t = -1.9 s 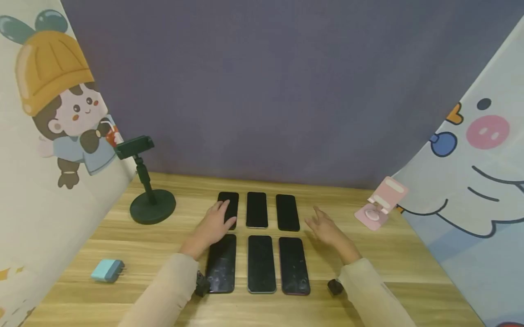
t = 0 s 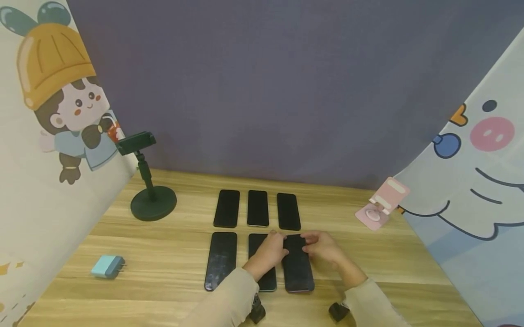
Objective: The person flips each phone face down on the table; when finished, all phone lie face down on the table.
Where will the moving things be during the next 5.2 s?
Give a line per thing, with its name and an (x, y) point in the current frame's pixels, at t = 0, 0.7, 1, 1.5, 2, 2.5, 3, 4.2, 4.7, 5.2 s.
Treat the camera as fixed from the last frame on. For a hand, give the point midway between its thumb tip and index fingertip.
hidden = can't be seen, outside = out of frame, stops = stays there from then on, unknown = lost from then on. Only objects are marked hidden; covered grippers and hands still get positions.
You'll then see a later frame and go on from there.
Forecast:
left hand: (289, 248) (297, 244) (301, 243) (303, 236) (298, 232) (292, 240) (290, 245) (272, 239) (254, 241) (255, 245)
right hand: (305, 246) (310, 237) (309, 235) (306, 234) (300, 241) (302, 245) (304, 246) (288, 238) (271, 243) (266, 245)

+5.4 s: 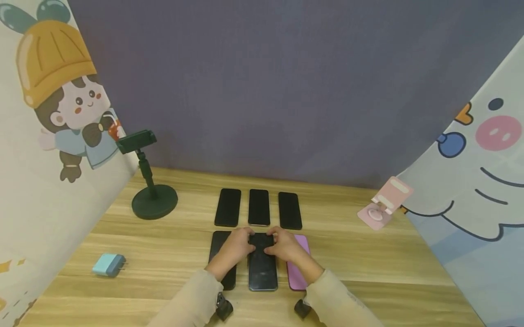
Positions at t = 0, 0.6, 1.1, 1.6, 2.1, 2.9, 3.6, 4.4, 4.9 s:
left hand: (256, 244) (264, 241) (269, 238) (270, 234) (266, 228) (259, 239) (255, 244) (220, 239) (215, 243)
right hand: (268, 244) (275, 237) (275, 233) (275, 232) (269, 233) (268, 242) (266, 244) (233, 239) (227, 242)

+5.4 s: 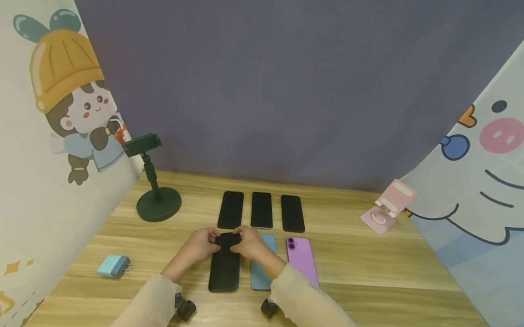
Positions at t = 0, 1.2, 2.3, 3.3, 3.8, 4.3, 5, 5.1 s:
left hand: (220, 245) (231, 235) (224, 238) (220, 227) (222, 219) (223, 219) (229, 215) (230, 214)
right hand: (232, 242) (237, 231) (234, 240) (233, 229) (233, 218) (234, 219) (236, 207) (237, 207)

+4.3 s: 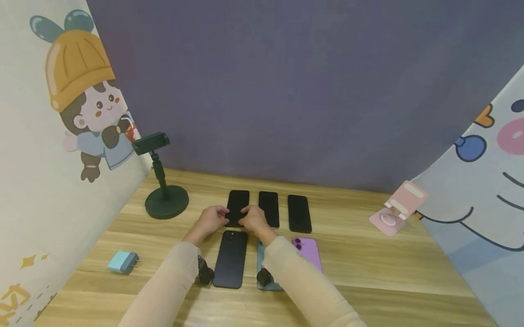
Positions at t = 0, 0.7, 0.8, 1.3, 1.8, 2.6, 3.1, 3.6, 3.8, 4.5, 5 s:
left hand: (229, 218) (236, 214) (237, 213) (240, 209) (238, 205) (230, 211) (230, 216) (239, 211) (255, 212) (264, 218) (264, 218)
right hand: (241, 219) (243, 206) (243, 206) (245, 204) (242, 210) (239, 216) (239, 216) (252, 212) (266, 212) (273, 220) (275, 218)

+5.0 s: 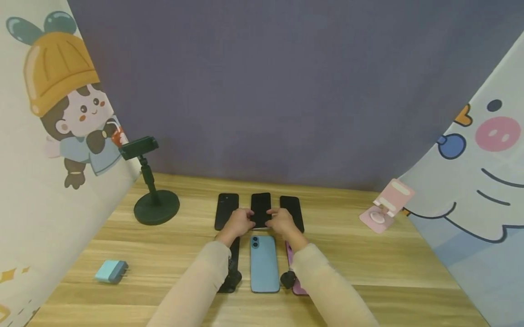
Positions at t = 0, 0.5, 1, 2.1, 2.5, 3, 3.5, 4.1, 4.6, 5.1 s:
left hand: (256, 220) (259, 219) (263, 218) (261, 207) (257, 207) (256, 213) (255, 218) (254, 220) (251, 221) (276, 216)
right hand: (268, 220) (269, 215) (269, 210) (265, 210) (261, 215) (264, 217) (264, 219) (264, 220) (264, 221) (293, 214)

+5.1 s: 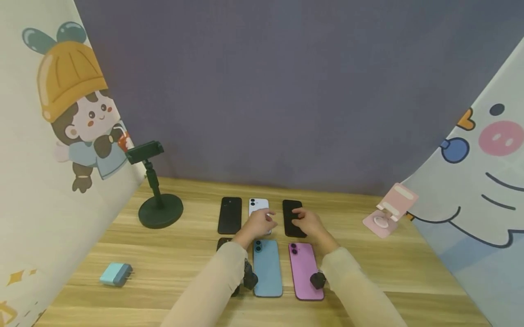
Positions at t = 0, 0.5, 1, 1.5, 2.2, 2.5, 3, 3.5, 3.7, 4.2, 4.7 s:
left hand: (278, 220) (291, 227) (291, 227) (292, 226) (297, 221) (299, 218) (298, 214) (295, 214) (296, 215) (292, 222) (290, 225)
right hand: (295, 218) (301, 227) (301, 227) (304, 222) (304, 215) (304, 214) (301, 216) (298, 221) (298, 223) stops

